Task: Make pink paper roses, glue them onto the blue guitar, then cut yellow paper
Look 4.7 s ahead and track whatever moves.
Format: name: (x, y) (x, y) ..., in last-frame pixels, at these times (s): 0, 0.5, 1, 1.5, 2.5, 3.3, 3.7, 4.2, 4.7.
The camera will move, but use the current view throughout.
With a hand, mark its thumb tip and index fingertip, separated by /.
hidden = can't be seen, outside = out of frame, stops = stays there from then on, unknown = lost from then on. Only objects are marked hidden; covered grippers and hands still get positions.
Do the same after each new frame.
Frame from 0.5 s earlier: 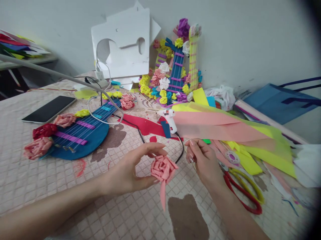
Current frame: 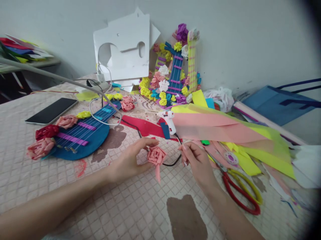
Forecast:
pink paper rose: (156, 155) (155, 150) (154, 150) (157, 156) (156, 156) (156, 157) (156, 159) (148, 168) (148, 169)
left hand: (153, 162)/(160, 145) (153, 157)/(158, 140) (153, 157)/(157, 140) (154, 162)/(160, 145) (152, 163)/(158, 144) (153, 164)/(158, 144) (153, 166)/(158, 147) (144, 176)/(153, 157) (143, 178)/(153, 158)
right hand: (184, 146)/(180, 151) (175, 152)/(171, 154) (195, 145)/(187, 141) (180, 151)/(175, 152) (171, 155)/(168, 159) (172, 155)/(168, 155) (171, 155)/(167, 155) (170, 158)/(166, 159) (172, 158)/(167, 158)

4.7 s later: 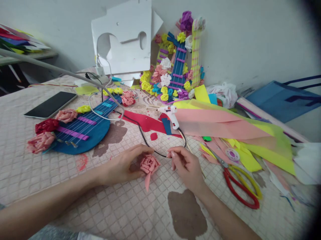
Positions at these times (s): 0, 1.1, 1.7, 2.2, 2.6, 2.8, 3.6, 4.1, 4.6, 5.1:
thin wooden stick: hidden (204, 142) (174, 162) (172, 182) (172, 181) (173, 182) (170, 182) (171, 184) (174, 181) (171, 171)
left hand: (145, 172)/(154, 153) (145, 172)/(154, 153) (140, 164)/(148, 146) (138, 185)/(150, 183) (143, 184)/(150, 188) (143, 183)/(149, 189) (141, 181)/(148, 182) (141, 183)/(147, 186) (138, 183)/(151, 183) (146, 169)/(154, 152)
right hand: (174, 153)/(169, 154) (205, 143)/(204, 142) (175, 165)/(168, 163) (165, 184)/(162, 187) (164, 183)/(161, 186) (164, 183)/(161, 185) (163, 184)/(160, 187) (160, 184)/(155, 186) (162, 181)/(157, 183) (164, 172)/(161, 173)

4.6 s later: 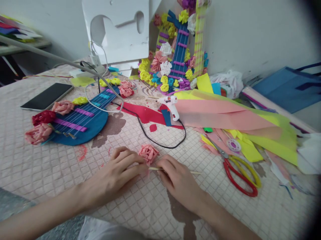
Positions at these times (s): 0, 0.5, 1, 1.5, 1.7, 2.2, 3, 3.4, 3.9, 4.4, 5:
pink paper rose: (148, 153) (148, 153) (147, 148) (150, 146) (150, 146) (150, 146) (151, 150) stops
thin wooden stick: (173, 171) (170, 161) (170, 165) (170, 163) (170, 164) (168, 166) stops
left hand: (136, 172)/(149, 172) (145, 159)/(152, 142) (143, 154)/(148, 139) (146, 153)/(148, 137) (146, 153)/(148, 136) (144, 153)/(148, 138) (145, 162)/(151, 166) stops
right hand: (161, 171)/(155, 172) (163, 162)/(159, 164) (162, 167)/(158, 167) (159, 164)/(154, 164) (160, 164)/(154, 166) (160, 164)/(154, 166) stops

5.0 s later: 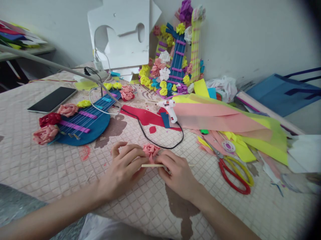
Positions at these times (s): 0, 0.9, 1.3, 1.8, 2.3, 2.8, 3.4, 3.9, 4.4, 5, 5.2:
right hand: (161, 165)/(154, 166) (159, 165)/(153, 167) (158, 165)/(153, 168) (158, 165)/(152, 164) (153, 167)/(150, 162) stops

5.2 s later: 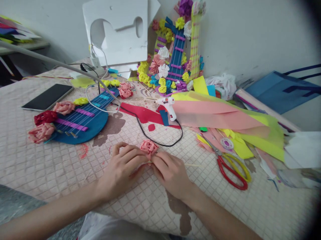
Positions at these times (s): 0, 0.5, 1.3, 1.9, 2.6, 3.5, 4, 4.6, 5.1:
left hand: (145, 163)/(150, 162) (146, 164)/(150, 164) (145, 164)/(147, 166) (142, 165)/(145, 167) (145, 166)/(148, 167) (145, 166)/(149, 169) (146, 167)/(151, 168) stops
right hand: (154, 163)/(151, 163) (154, 164)/(152, 163) (160, 156)/(157, 156) (156, 157)/(151, 155) (152, 166)/(151, 169) (153, 168)/(151, 169) (154, 169)/(150, 169) (156, 167)/(152, 168) (156, 166)/(152, 167)

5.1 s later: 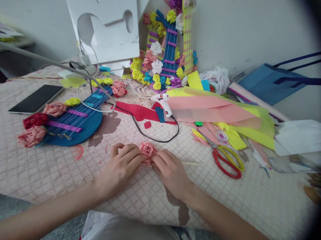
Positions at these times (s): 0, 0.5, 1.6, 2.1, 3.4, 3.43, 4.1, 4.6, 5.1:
thin wooden stick: (171, 162) (172, 162) (173, 164) (173, 163) (173, 163) (174, 164) (195, 148) stops
white hot glue gun: (163, 102) (163, 102) (163, 102) (163, 102) (163, 102) (163, 102) (163, 102) (162, 100) (177, 111)
left hand: (143, 162)/(148, 162) (144, 162)/(148, 162) (143, 161)/(146, 163) (148, 162)/(150, 162) (145, 161)/(149, 161) (145, 161)/(149, 161) (144, 160)/(147, 161) (140, 161)/(143, 162) (135, 162)/(141, 163)
right hand: (154, 163)/(150, 164) (151, 166)/(154, 168) (155, 165)/(154, 164) (154, 164)/(153, 165) (155, 164)/(156, 161) (157, 164)/(158, 162) (194, 147)/(192, 142) (163, 111)/(167, 109) (176, 127)/(180, 130)

